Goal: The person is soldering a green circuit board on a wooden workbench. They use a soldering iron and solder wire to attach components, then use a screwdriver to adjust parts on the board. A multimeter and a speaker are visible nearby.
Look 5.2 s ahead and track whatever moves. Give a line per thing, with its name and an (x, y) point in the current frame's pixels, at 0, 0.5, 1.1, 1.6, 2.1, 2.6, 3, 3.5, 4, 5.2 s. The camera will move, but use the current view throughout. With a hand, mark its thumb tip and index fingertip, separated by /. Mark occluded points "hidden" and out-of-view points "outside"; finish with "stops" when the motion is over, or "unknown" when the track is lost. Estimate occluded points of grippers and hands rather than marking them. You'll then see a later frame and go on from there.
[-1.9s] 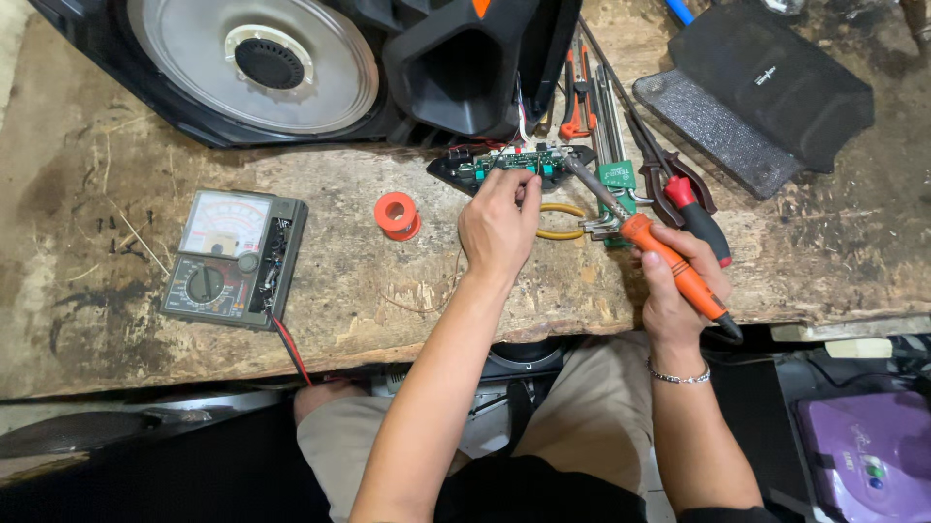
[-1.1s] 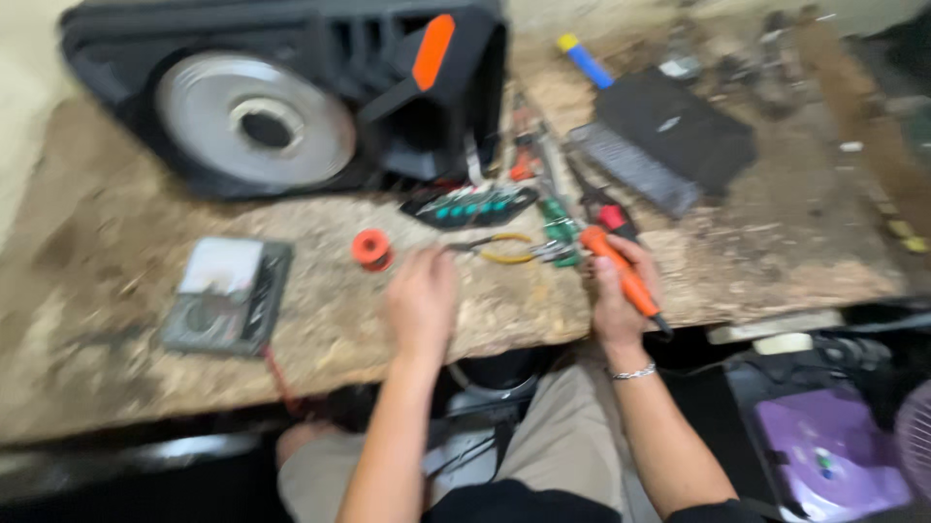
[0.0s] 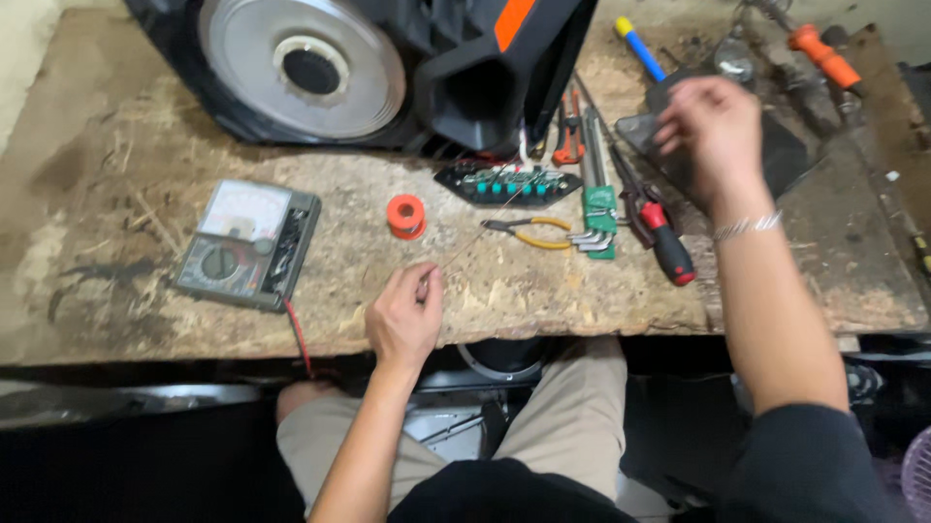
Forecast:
yellow-handled cutting pliers: (531, 231) (502, 272) (496, 266) (490, 262) (521, 265) (543, 264) (565, 256) (578, 221) (548, 223) (547, 226)
left hand: (433, 275)/(436, 268) (427, 279)/(432, 264) (418, 269)/(423, 263) (419, 270)/(424, 266) (357, 251)/(343, 234) (481, 233)/(475, 225) (498, 204)/(500, 199) (506, 187)/(495, 180) (514, 196)/(514, 185) (511, 197)/(514, 189)
right hand: (675, 95)/(676, 96) (514, 290)/(532, 286) (491, 277)/(494, 296) (490, 272)/(499, 286) (523, 275)/(512, 296) (548, 276)/(526, 290) (572, 268)/(543, 283) (574, 229)/(563, 223) (545, 233)/(542, 226) (543, 232)/(543, 229)

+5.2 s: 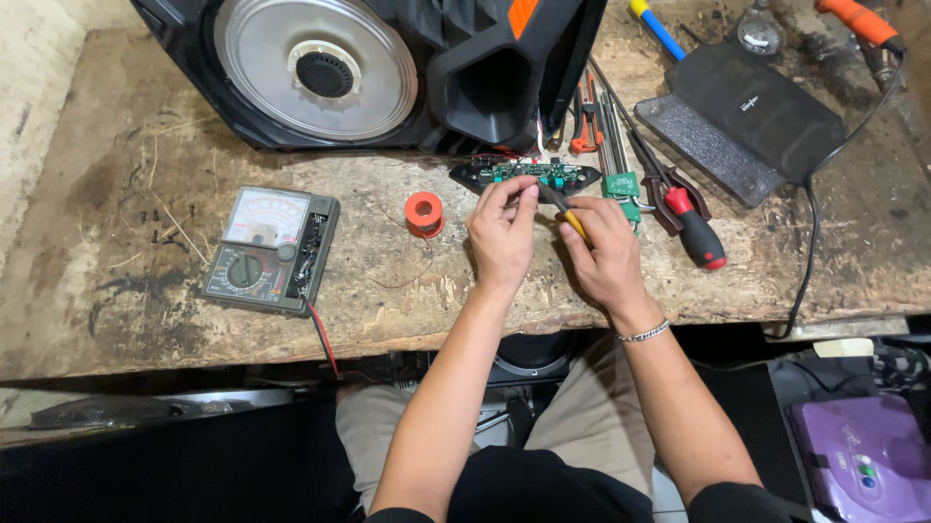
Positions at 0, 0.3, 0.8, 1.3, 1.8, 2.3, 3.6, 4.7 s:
yellow-handled cutting pliers: (567, 215) (568, 215) (574, 217) (620, 215) (578, 235) stops
left hand: (529, 187)/(532, 179) (528, 188)/(531, 179) (538, 192)/(539, 187) (536, 192)/(539, 191) (532, 196)/(482, 157) (545, 187)/(501, 158) (540, 193)/(501, 168) (532, 189)/(515, 172)
right hand: (564, 221)/(563, 218) (562, 224)/(562, 219) (563, 221)/(578, 236) (604, 204)/(611, 219) (544, 155)/(542, 156) (545, 156)/(548, 154) (544, 143)/(545, 145) (545, 156)/(539, 164)

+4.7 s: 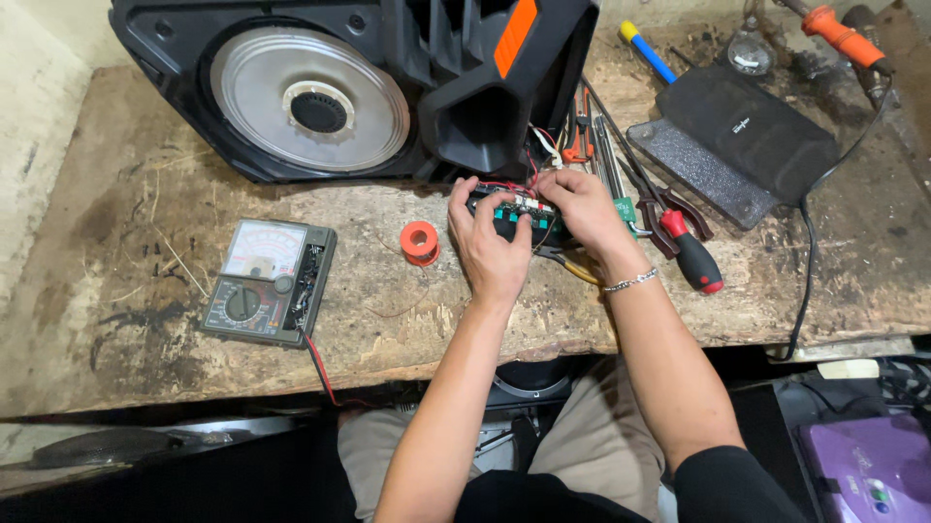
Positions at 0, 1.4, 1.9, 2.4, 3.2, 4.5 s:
orange soldering iron: (834, 30) (834, 30) (834, 30) (834, 30) hidden (661, 270)
green circuit board with black panel: (515, 212) (515, 214) (533, 224) (538, 210) (535, 200) (534, 201)
left hand: (527, 218)/(509, 202) (529, 217)/(512, 201) (525, 222)/(499, 209) (537, 216)/(520, 202) (513, 201)/(508, 206) (504, 193)/(501, 192)
right hand: (539, 184)/(534, 191) (535, 189)/(530, 188) (564, 164)/(569, 160) (721, 93)/(701, 92) (845, 75)/(846, 65) (652, 262)/(654, 251)

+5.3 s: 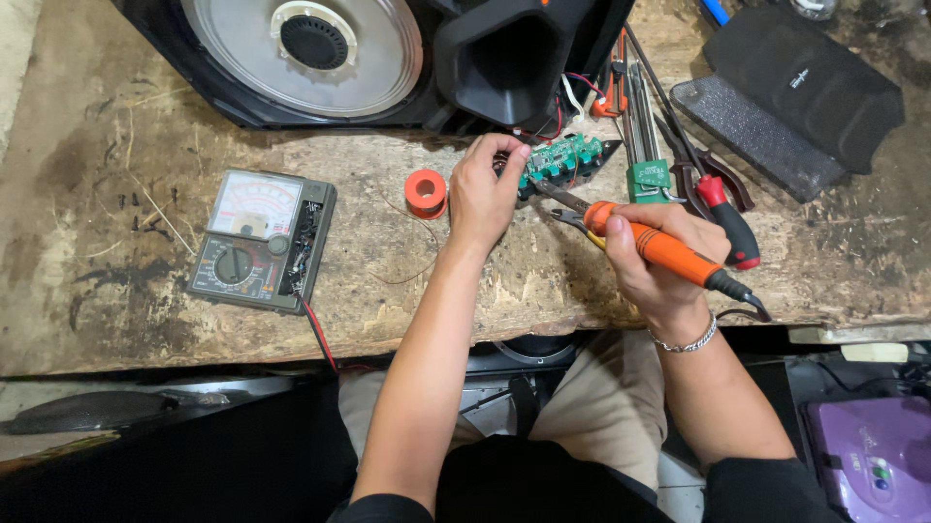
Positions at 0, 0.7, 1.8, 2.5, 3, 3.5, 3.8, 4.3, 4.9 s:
orange soldering iron: (634, 235) (618, 233) (840, 291) (697, 328) (647, 186) (709, 325) (658, 311) (686, 319) (728, 325)
green circuit board with black panel: (557, 161) (558, 159) (554, 183) (570, 285) (558, 224) (548, 201) (547, 199) (545, 206) (526, 214)
orange solder wire spool: (426, 193) (426, 193) (426, 193) (426, 193) (426, 193) (426, 193) (426, 193) (426, 193) (403, 213)
left hand: (525, 148)/(519, 150) (527, 148)/(521, 150) (483, 156)/(494, 131) (581, 303)/(570, 304) (556, 230)/(556, 193) (537, 192)/(540, 177) (533, 187)/(535, 182) (530, 197)/(532, 184) (423, 216)/(402, 186)
right hand: (614, 213)/(617, 210) (588, 210)/(591, 213) (845, 291)/(847, 276) (612, 345)/(676, 303) (592, 225)/(628, 165) (705, 340)/(711, 300) (650, 316)/(651, 293) (690, 341)/(689, 301) (708, 356)/(729, 316)

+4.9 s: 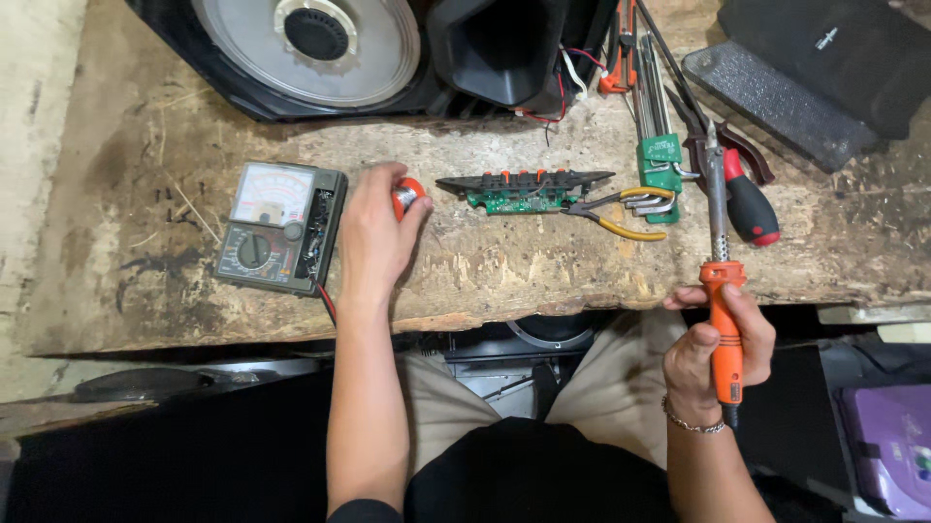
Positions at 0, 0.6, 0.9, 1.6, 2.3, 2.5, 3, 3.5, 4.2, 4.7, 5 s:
orange soldering iron: (723, 299) (615, 295) (618, 295) (683, 276) (677, 303) (666, 299) (642, 290) (628, 276) (625, 271) (662, 299) (719, 249)
green circuit board with black panel: (524, 192) (524, 192) (524, 192) (524, 192) (536, 176) (535, 176) (530, 171) (525, 171) (523, 172) (520, 175) (513, 187)
orange solder wire spool: (406, 198) (527, 270) (549, 295) (531, 278) (516, 201) (514, 203) (513, 206) (514, 206) (515, 206) (509, 208) (473, 238)
left hand: (425, 201)/(404, 172) (542, 278)/(527, 246) (564, 309)/(551, 253) (550, 289)/(539, 248) (529, 203)/(525, 174) (523, 206)/(523, 177) (520, 211)/(520, 186) (520, 212)/(517, 189) (521, 212)/(518, 187) (516, 214)/(512, 190) (484, 237)/(488, 212)
right hand: (708, 333)/(734, 293) (570, 308)/(597, 286) (569, 307)/(594, 288) (636, 296)/(670, 267) (676, 318)/(683, 286) (668, 315)/(668, 282) (639, 299)/(638, 274) (622, 281)/(625, 261) (622, 272)/(622, 249) (667, 318)/(662, 281) (696, 270)/(728, 240)

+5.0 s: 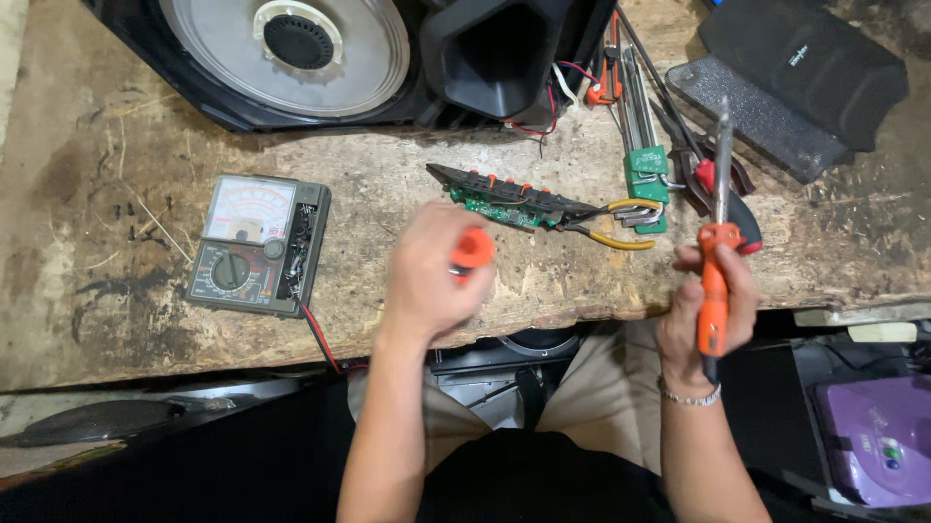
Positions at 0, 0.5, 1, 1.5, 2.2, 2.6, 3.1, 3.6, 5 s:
orange soldering iron: (716, 261) (755, 257) (767, 238) (790, 239) (789, 242) (786, 241) (791, 244) (790, 242) hidden
green circuit board with black panel: (509, 200) (509, 200) (524, 206) (488, 187) (485, 209) (491, 227) (495, 230) (491, 213) (491, 213)
orange solder wire spool: (468, 253) (352, 188) stops
left hand: (482, 253)/(486, 228) (372, 228)/(353, 205) (489, 203)/(484, 170) (452, 198)/(449, 167) (431, 190)/(437, 204) (458, 218)/(453, 188) (459, 199)/(460, 205) (447, 184)/(448, 179) (393, 196)/(392, 176)
right hand: (694, 282)/(723, 252) (747, 275)/(775, 262) (749, 256)/(775, 240) (768, 257)/(799, 241) (769, 256)/(801, 242) (767, 256)/(797, 240) (773, 259)/(801, 243) (771, 258)/(800, 243) (866, 194)/(831, 178)

